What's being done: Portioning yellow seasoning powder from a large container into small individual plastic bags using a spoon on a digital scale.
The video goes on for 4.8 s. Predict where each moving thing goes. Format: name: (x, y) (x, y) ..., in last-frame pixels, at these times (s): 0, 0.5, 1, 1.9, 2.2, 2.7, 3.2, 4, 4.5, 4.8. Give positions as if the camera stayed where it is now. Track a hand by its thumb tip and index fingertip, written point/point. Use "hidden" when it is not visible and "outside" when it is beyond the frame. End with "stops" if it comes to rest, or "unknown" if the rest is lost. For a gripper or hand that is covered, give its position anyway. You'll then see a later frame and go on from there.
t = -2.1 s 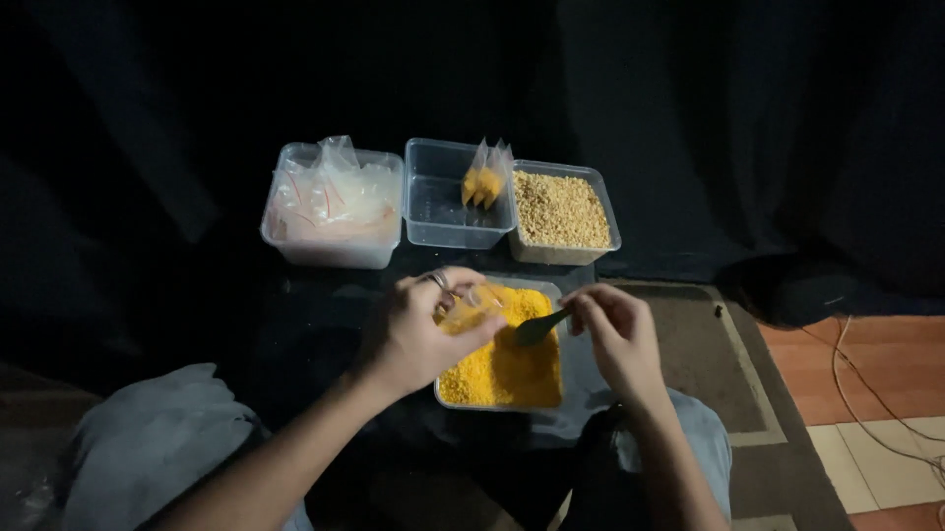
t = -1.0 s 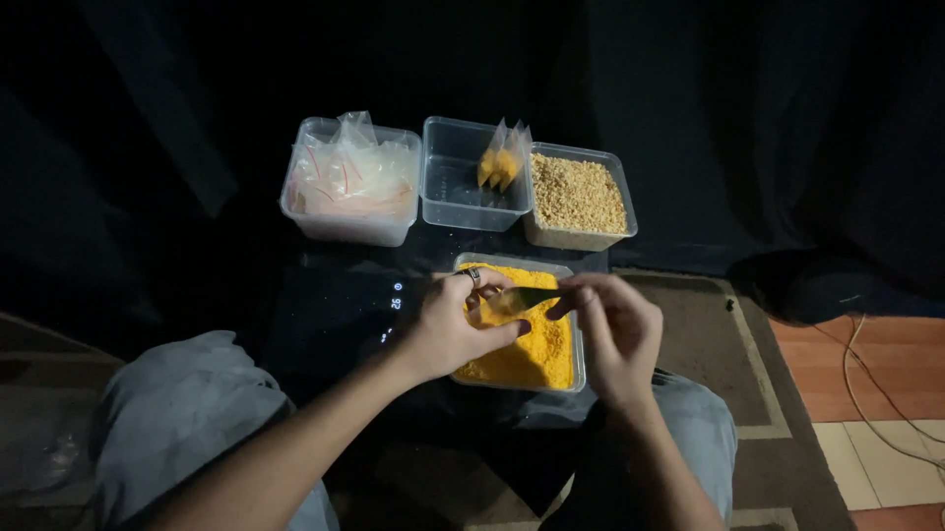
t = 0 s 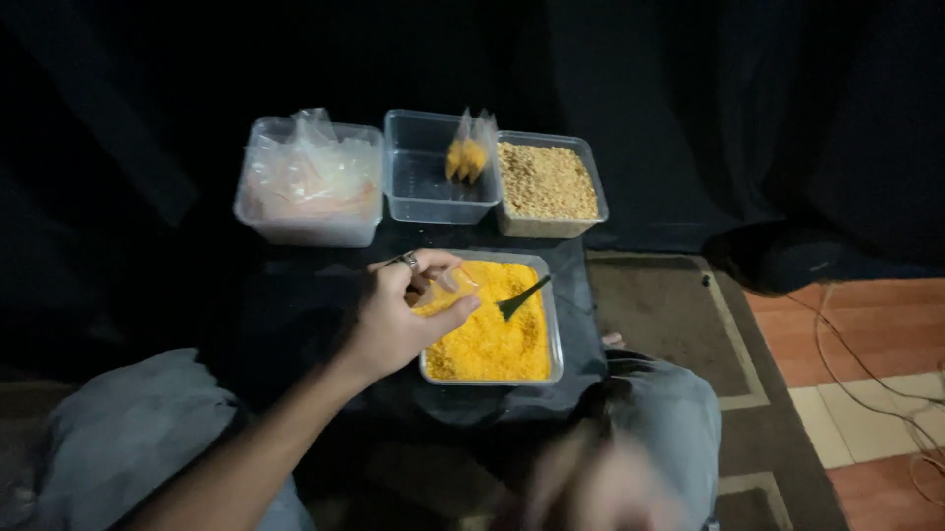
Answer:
small dark green spoon: (521, 298) (521, 298) (521, 298) (532, 294) (499, 290) (553, 276) (543, 287) (505, 304) (539, 293) (524, 308)
small clear zip bag of yellow powder: (446, 292) (444, 291) (446, 290) (448, 288) (439, 289) (460, 299) (468, 305) (445, 279) (448, 285) (453, 292)
left hand: (472, 304)/(459, 271) (475, 304)/(455, 271) (478, 303)/(458, 270) (473, 303)/(453, 264) (468, 302)/(452, 266) (480, 322)/(469, 280) (488, 323)/(479, 282) (475, 286)/(454, 254) (473, 297)/(455, 258) (478, 315)/(465, 269)

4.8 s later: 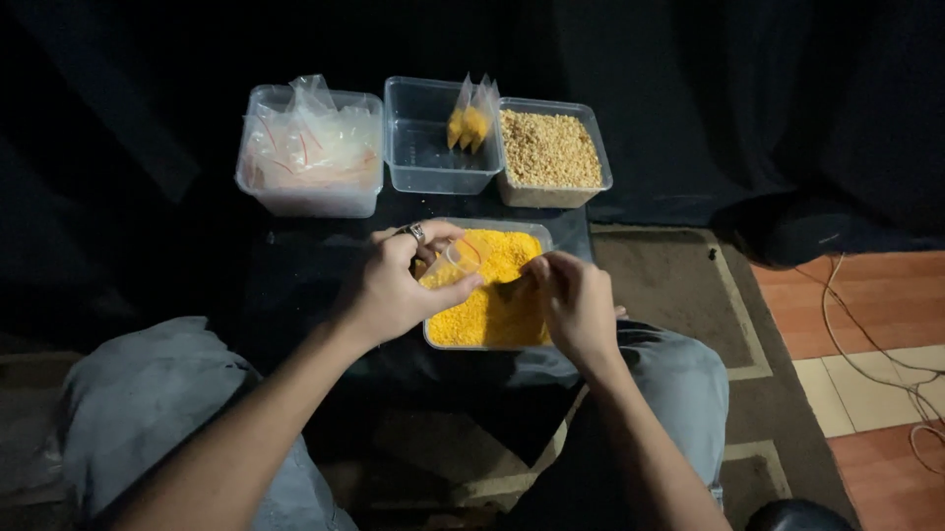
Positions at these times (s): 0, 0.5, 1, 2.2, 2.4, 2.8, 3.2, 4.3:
small dark green spoon: (523, 280) (553, 265) (556, 257) (535, 256) (522, 255) (495, 271) (510, 276) (497, 250)
small clear zip bag of yellow powder: (450, 264) (462, 284) (461, 273) (472, 279) (469, 277) (450, 252) (457, 260) (434, 234)
left hand: (475, 287)/(462, 241) (482, 307)/(475, 264) (485, 299)/(473, 255) (496, 303)/(483, 261) (496, 300)/(484, 257) (473, 260)/(454, 230) (476, 272)/(460, 240) (463, 241)/(441, 212)
right hand: (537, 258)/(526, 274) (589, 240)/(560, 250) (603, 234)/(576, 250) (578, 231)/(552, 241) (575, 235)/(549, 244) (527, 256)/(509, 258) (548, 245)/(526, 255) (516, 254)/(502, 247)

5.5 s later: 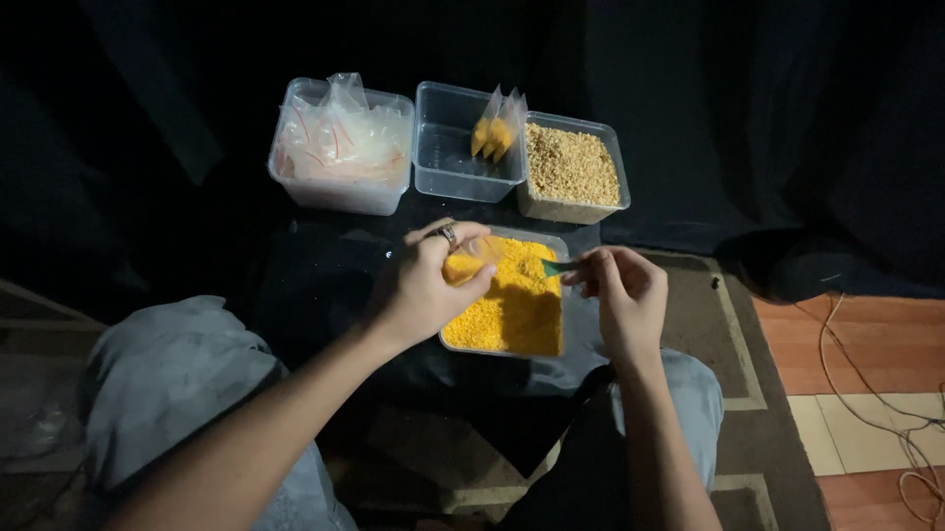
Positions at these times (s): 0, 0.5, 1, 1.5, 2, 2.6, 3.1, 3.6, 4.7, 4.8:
small dark green spoon: (558, 267) (517, 267) (552, 271) hidden hidden hidden hidden hidden hidden hidden
small clear zip bag of yellow powder: (471, 261) (480, 279) (480, 254) (509, 271) (518, 273) (549, 268) (526, 278) (517, 279) (522, 273) (529, 272)
left hand: (497, 272)/(493, 235) (503, 292)/(501, 248) (505, 262)/(499, 231) (535, 294)/(506, 249) (513, 318)/(501, 280) (493, 271)/(470, 280) (497, 293)/(477, 313) (497, 290)/(478, 313) (511, 282)/(503, 280) (517, 296)/(507, 281)
right hand: (597, 251)/(574, 257) (565, 265)/(545, 263) (580, 265)/(571, 262) (497, 304)/(521, 262) (511, 289)/(517, 271) (549, 278)/(555, 265) (531, 291)/(538, 263) (536, 294)/(532, 270) (548, 266)/(540, 252) (555, 263)/(547, 254)

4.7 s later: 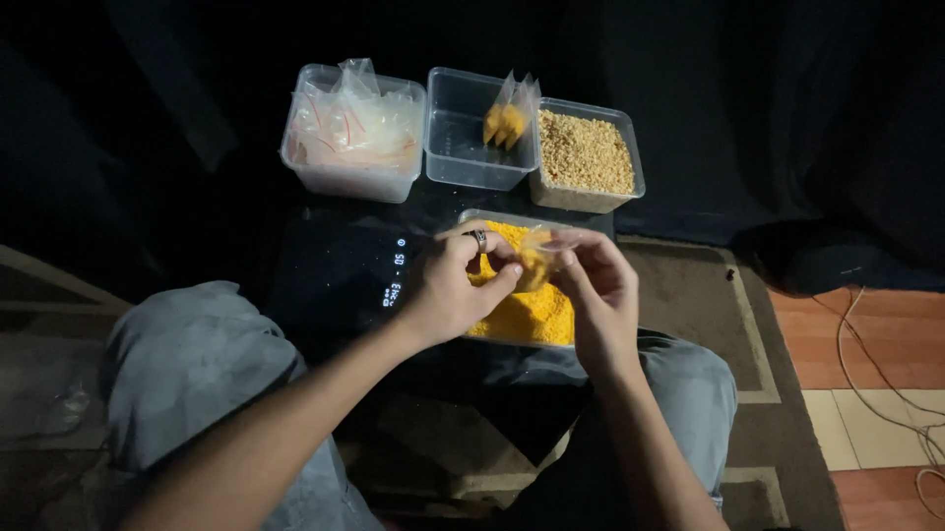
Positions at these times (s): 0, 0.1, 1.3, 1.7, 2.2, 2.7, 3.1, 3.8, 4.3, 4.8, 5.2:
small clear zip bag of yellow powder: (534, 260) (541, 259) (507, 254) (500, 259) (501, 258) (501, 262) (503, 276) (524, 288) (518, 292) (521, 287) (491, 111)
left hand: (523, 269)/(515, 267) (529, 283)/(519, 268) (509, 262)/(501, 248) (507, 258)/(504, 240) (509, 259)/(506, 239) (507, 259)/(505, 238) (500, 299)/(500, 265) (519, 320)/(522, 293) (536, 335)/(540, 285) (521, 263)/(518, 268) (494, 88)/(500, 93)
right hand: (561, 253)/(552, 238) (568, 250)/(560, 240) (537, 269)/(544, 252) (522, 287)/(530, 220) (514, 285)/(525, 228) (514, 284)/(525, 227) (537, 271)/(514, 232) (551, 264)/(552, 254) (537, 273)/(534, 266) (540, 267)/(537, 259) (672, 137)/(665, 136)

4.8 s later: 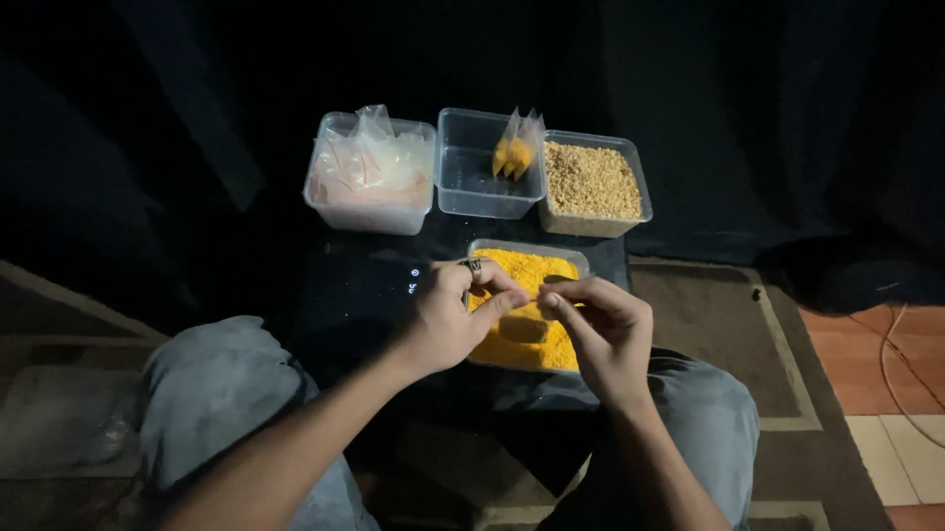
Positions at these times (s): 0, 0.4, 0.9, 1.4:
small clear zip bag of yellow powder: (524, 316) (491, 152) (561, 178) (491, 108)
left hand: (524, 293)/(521, 298) (493, 132)/(499, 135) (558, 165)/(563, 161) (489, 107)/(478, 110)
right hand: (542, 297)/(539, 289) (667, 168)/(660, 167) (564, 167)/(568, 163) (622, 180)/(620, 182)

